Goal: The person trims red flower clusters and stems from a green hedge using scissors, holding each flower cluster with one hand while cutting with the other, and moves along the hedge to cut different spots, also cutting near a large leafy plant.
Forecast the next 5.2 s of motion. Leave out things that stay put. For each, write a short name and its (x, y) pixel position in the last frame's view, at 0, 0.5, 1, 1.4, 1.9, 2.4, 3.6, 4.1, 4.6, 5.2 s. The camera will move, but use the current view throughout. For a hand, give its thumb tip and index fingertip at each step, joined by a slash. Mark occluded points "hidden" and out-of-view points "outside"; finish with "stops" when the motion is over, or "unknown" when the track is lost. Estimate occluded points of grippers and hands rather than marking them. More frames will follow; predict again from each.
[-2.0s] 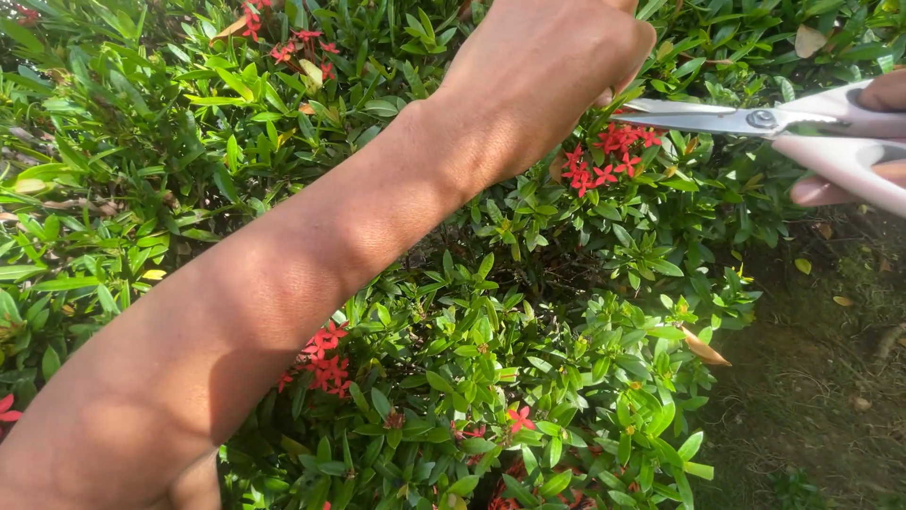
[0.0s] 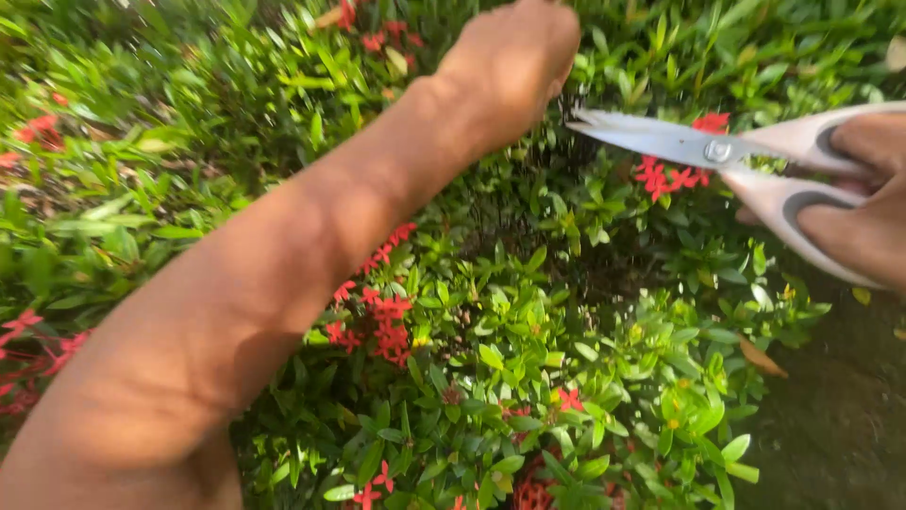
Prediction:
pale pink-handled scissors: hidden hidden (739, 59) (756, 67) (699, 70) (754, 66) hidden hidden (550, 162) (464, 130)
left hand: (544, 74)/(541, 74) (565, 19)/outside (571, 5)/(583, 6) (563, 11)/outside (590, 9)/outside unknown

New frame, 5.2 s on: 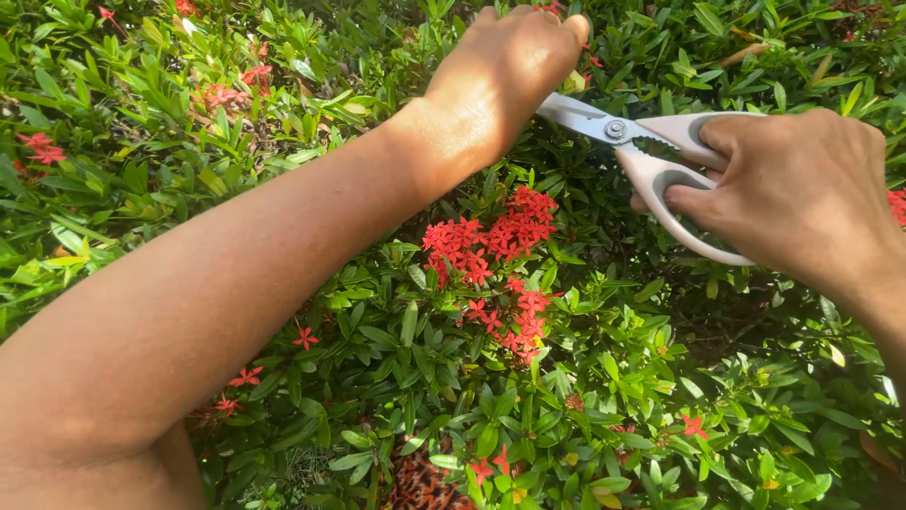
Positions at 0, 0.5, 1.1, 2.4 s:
pale pink-handled scissors: (624, 133) (654, 138) (631, 238) (584, 218)
left hand: (560, 50)/(559, 45) (536, 44)/(542, 33) (386, 215)/(394, 181) (395, 161)/(389, 143)
right hand: (652, 190)/(704, 167) (697, 198)/(691, 185) (698, 296)/(711, 262) (633, 281)/(669, 229)

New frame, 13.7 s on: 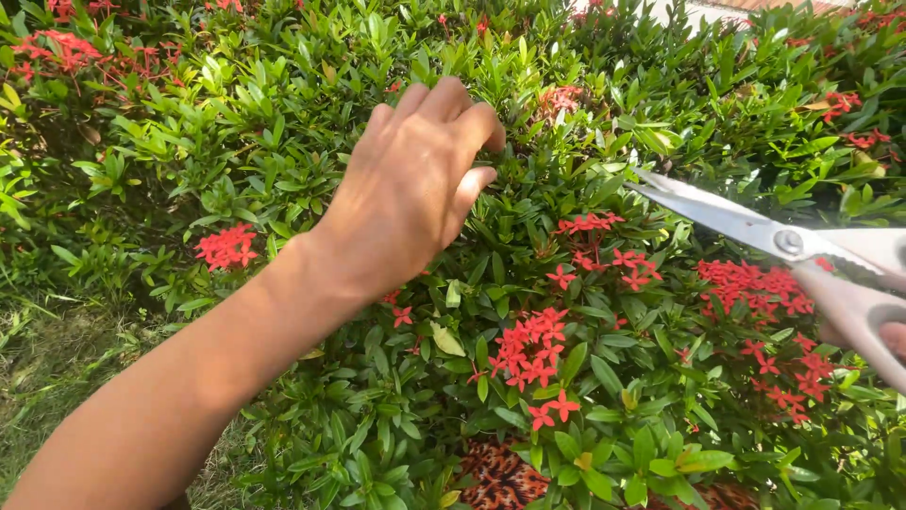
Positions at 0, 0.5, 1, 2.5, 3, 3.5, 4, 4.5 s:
pale pink-handled scissors: hidden hidden (701, 218) (863, 268) (861, 260) (884, 251) (900, 265) (902, 203)
left hand: (488, 170)/(483, 154) (459, 97)/(454, 83) (469, 167)/(463, 134) (654, 107)/(646, 82) (679, 127)/(694, 91) (668, 152)/(668, 112) (739, 149)/(763, 98) (730, 158)/(748, 85)

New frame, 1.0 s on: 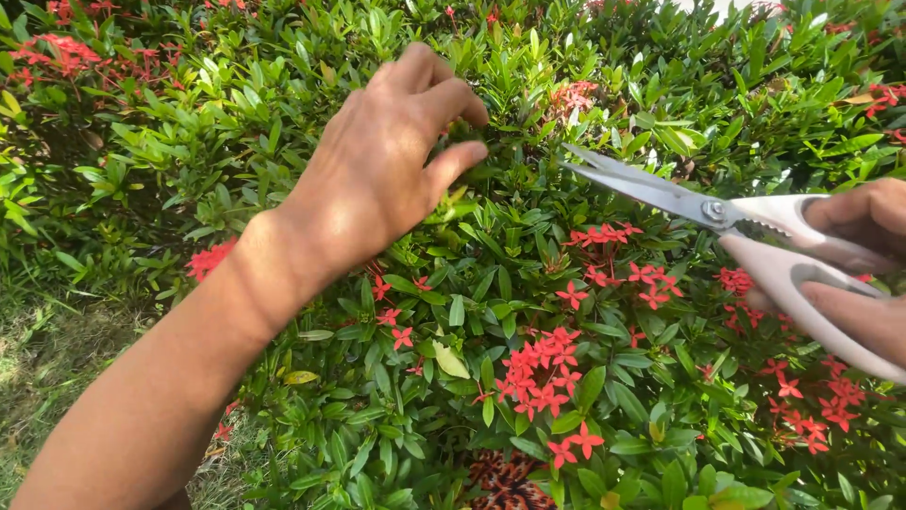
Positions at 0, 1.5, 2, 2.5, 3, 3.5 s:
pale pink-handled scissors: (723, 214) (902, 267) (900, 260) outside outside outside
left hand: (476, 164)/(470, 129) (675, 96)/(667, 70) (703, 118)/(720, 79) (690, 145)/(691, 101) (767, 140)/(795, 85) (757, 150)/(779, 71)
right hand: (811, 279)/(819, 235) outside outside outside outside outside

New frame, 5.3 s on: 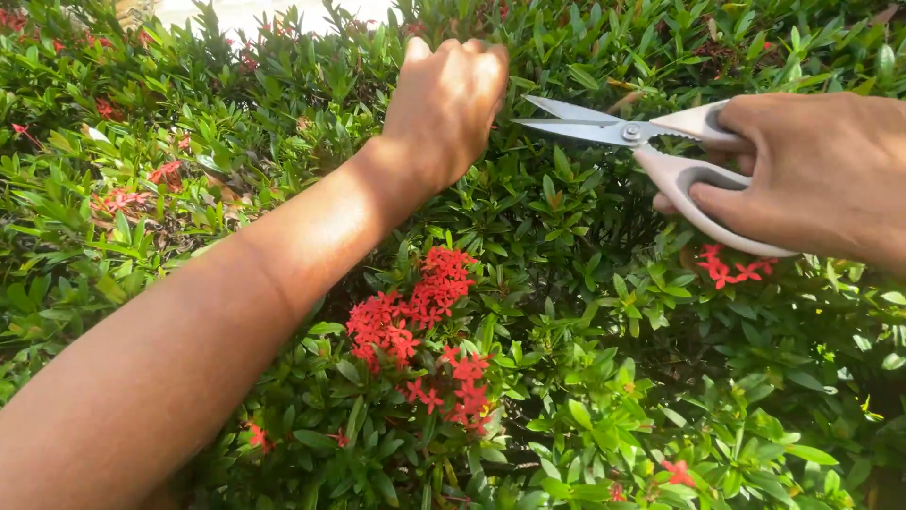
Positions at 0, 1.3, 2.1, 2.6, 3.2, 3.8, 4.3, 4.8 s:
pale pink-handled scissors: (641, 135) (817, 263) outside outside outside outside outside outside
left hand: (492, 93)/(494, 67) (665, 190)/(679, 148) (809, 275)/(835, 234) outside outside outside outside outside
right hand: (698, 188)/(750, 161) (857, 340)/(899, 320) outside outside outside outside outside outside

